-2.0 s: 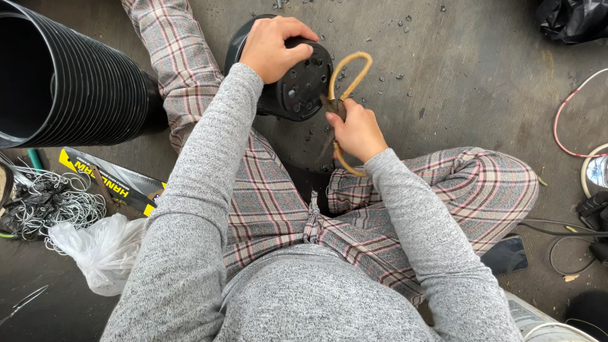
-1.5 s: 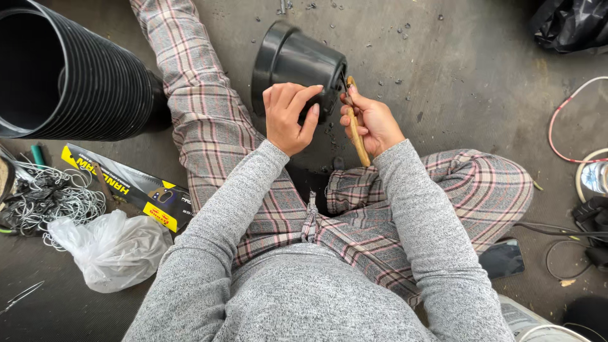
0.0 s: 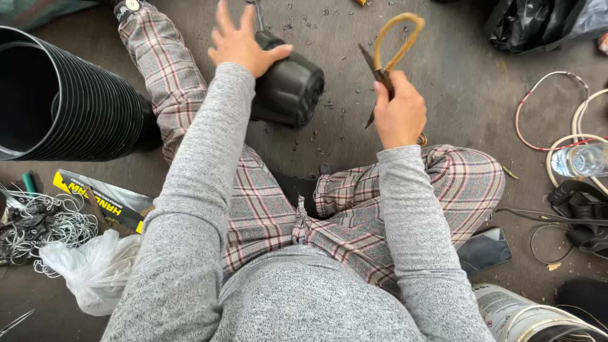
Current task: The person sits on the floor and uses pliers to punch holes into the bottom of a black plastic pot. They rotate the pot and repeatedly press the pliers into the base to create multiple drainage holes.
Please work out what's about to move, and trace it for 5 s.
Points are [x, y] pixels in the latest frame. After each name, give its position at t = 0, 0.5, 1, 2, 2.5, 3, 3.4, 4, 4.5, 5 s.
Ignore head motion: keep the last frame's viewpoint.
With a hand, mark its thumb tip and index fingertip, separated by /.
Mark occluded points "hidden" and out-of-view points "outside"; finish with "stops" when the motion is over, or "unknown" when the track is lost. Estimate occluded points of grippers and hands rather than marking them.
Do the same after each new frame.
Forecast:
scissors with tan loop handles: [383, 82] [423, 75] [402, 70] [346, 95] [344, 97] [394, 93] [359, 105] [362, 102] [354, 106] [337, 114]
black plastic pot: [21, 93] [21, 93] [21, 101] [20, 115] outside [200, 92] [297, 75] [306, 79] [309, 82] [298, 81]
right hand: [378, 81]/[387, 78] [421, 65]/[417, 75] [399, 64]/[396, 72] [339, 96]/[345, 98] [337, 97]/[345, 99] [387, 86]/[392, 89] [358, 110]/[367, 103] [361, 110]/[367, 101] [353, 115]/[359, 104] [331, 113]/[331, 112]

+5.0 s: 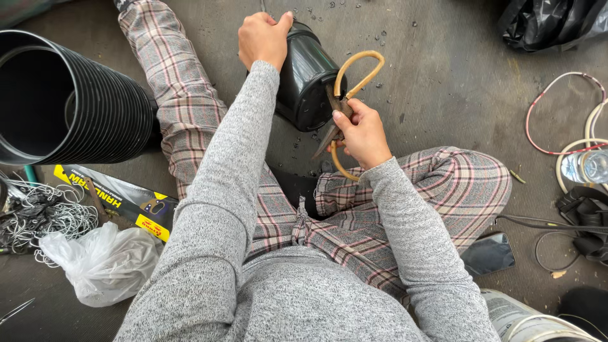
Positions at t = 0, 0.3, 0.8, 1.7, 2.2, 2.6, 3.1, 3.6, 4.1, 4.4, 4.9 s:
scissors with tan loop handles: [341, 111] [345, 110] [341, 107] [377, 95] [381, 97] [379, 98] [372, 103] [349, 105] [377, 114] [373, 118] [373, 126]
black plastic pot: [302, 76] [312, 51] [310, 63] [321, 64] [325, 65] [321, 72] [307, 101] [297, 91] [302, 91] [304, 93] [305, 100]
left hand: [290, 7]/[276, 24] [262, 25]/[269, 53] [303, 31]/[309, 19] [331, 36]/[333, 30] [340, 38]/[339, 32] [325, 49]/[312, 24] [314, 42]/[316, 55] [294, 32]/[298, 44] [296, 56]/[294, 49] [296, 60]/[293, 52] [308, 75]/[299, 60]
right hand: [336, 110]/[335, 109] [348, 97]/[335, 99] [339, 112]/[342, 103] [375, 101]/[383, 92] [381, 102]/[388, 92] [378, 105]/[385, 94] [371, 111]/[378, 103] [344, 107]/[352, 104] [376, 118]/[380, 107] [372, 124]/[376, 114] [374, 134]/[380, 123]

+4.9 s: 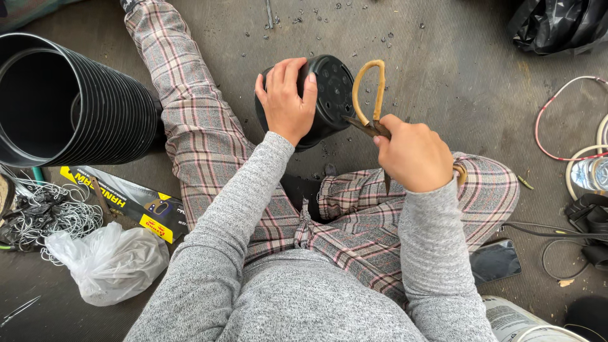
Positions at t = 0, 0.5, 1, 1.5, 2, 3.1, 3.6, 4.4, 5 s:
scissors with tan loop handles: [377, 130] [358, 109] [361, 113] [347, 122] [353, 113] [354, 123] [351, 124] [356, 104] [351, 128]
black plastic pot: [309, 103] [293, 75] [298, 87] [291, 94] [300, 85] [302, 111] [301, 112] [296, 95] [301, 119]
left hand: [312, 78]/[303, 62] [299, 77]/[282, 55] [310, 47]/[310, 38] [289, 67]/[290, 52] [312, 102]/[295, 79] [325, 116]/[321, 87] [321, 101]/[323, 80] [315, 68]/[320, 57] [327, 114]/[324, 83]
right hand: [378, 139]/[385, 127] [360, 115]/[363, 106] [363, 118]/[364, 110] [348, 127]/[353, 125] [357, 102]/[349, 109] [357, 108]/[350, 119] [354, 110]/[346, 121] [355, 112]/[364, 104] [353, 116]/[347, 128]

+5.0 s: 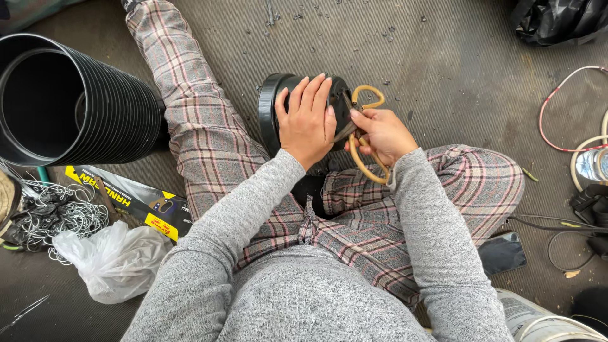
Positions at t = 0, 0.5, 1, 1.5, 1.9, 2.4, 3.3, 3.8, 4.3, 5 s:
scissors with tan loop handles: [353, 123] [361, 106] [365, 112] [359, 115] [351, 115] [349, 108] [367, 89] [360, 96] [354, 104] [352, 106]
black plastic pot: [304, 114] [291, 86] [298, 77] [302, 81] [298, 95] [298, 81] [313, 64] [307, 60] [300, 72] [302, 75]
left hand: [330, 109]/[326, 78] [295, 58]/[303, 42] [310, 43]/[319, 36] [323, 58]/[330, 48] [320, 105]/[316, 78] [316, 83]/[317, 63] [439, 271]/outside [339, 81]/[343, 57] [324, 44]/[335, 58] [311, 32]/[314, 29]
right hand: [356, 111]/[350, 123] [362, 102]/[355, 107] [360, 118]/[372, 109] [354, 120]/[363, 118] [353, 103]/[345, 115] [354, 99]/[344, 109] [361, 99]/[373, 92] [354, 93]/[362, 94] [354, 100]/[351, 108] [354, 99]/[349, 110]

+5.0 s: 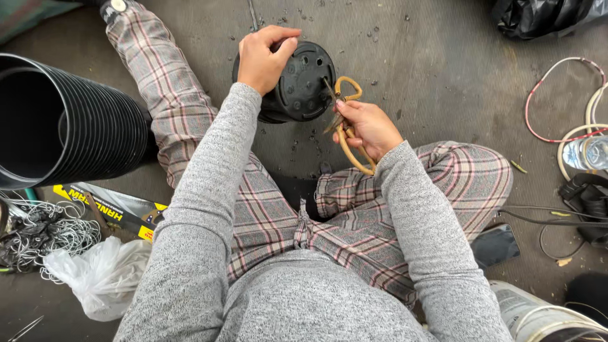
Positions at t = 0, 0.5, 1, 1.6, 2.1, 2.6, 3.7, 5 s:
scissors with tan loop handles: [340, 108] [357, 116] [355, 118] [335, 118] [343, 109] [338, 112] [332, 97] [352, 93]
black plastic pot: [288, 80] [291, 75] [294, 81] [285, 86] [285, 78] [289, 87] [279, 82] [295, 66]
left hand: [294, 37]/[298, 34] [298, 30]/[296, 28] [313, 45]/[310, 44] [289, 55]/[291, 49] [306, 117]/[300, 97] [309, 63]/[306, 58] [300, 34]/[297, 44] [315, 63]/[306, 14]
right hand: [342, 101]/[337, 113] [351, 123]/[362, 117] [351, 128]/[363, 120] [334, 115]/[334, 126] [346, 92]/[334, 102] [338, 100]/[332, 112] [331, 93]/[332, 102] [347, 100]/[356, 92]

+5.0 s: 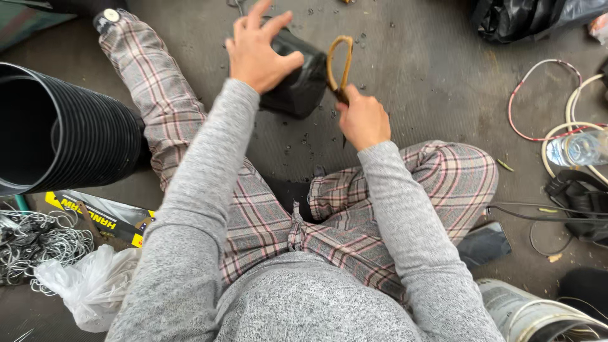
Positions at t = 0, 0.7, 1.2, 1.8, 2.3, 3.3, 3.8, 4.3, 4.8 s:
scissors with tan loop handles: [341, 97] [328, 113] [319, 122] [328, 121] [329, 123] [315, 110] [329, 103] [323, 118] [332, 109]
black plastic pot: [285, 72] [274, 88] [267, 74] [271, 72] [275, 75] [253, 79] [276, 79] [272, 94] [267, 85]
left hand: [305, 68]/[294, 23] [247, 30]/[242, 36] [277, 32]/[284, 31] [289, 25]/[299, 30] [297, 45]/[306, 46] [266, 83]/[245, 61] [272, 55]/[283, 48] [276, 93]/[269, 74] [263, 69]/[257, 51]
right hand: [337, 104]/[346, 96] [322, 107]/[325, 120] [320, 113]/[319, 127] [324, 128]/[333, 125] [324, 132]/[337, 123] [313, 111]/[314, 116] [325, 108]/[332, 103] [322, 114]/[321, 125] [326, 114]/[331, 116]

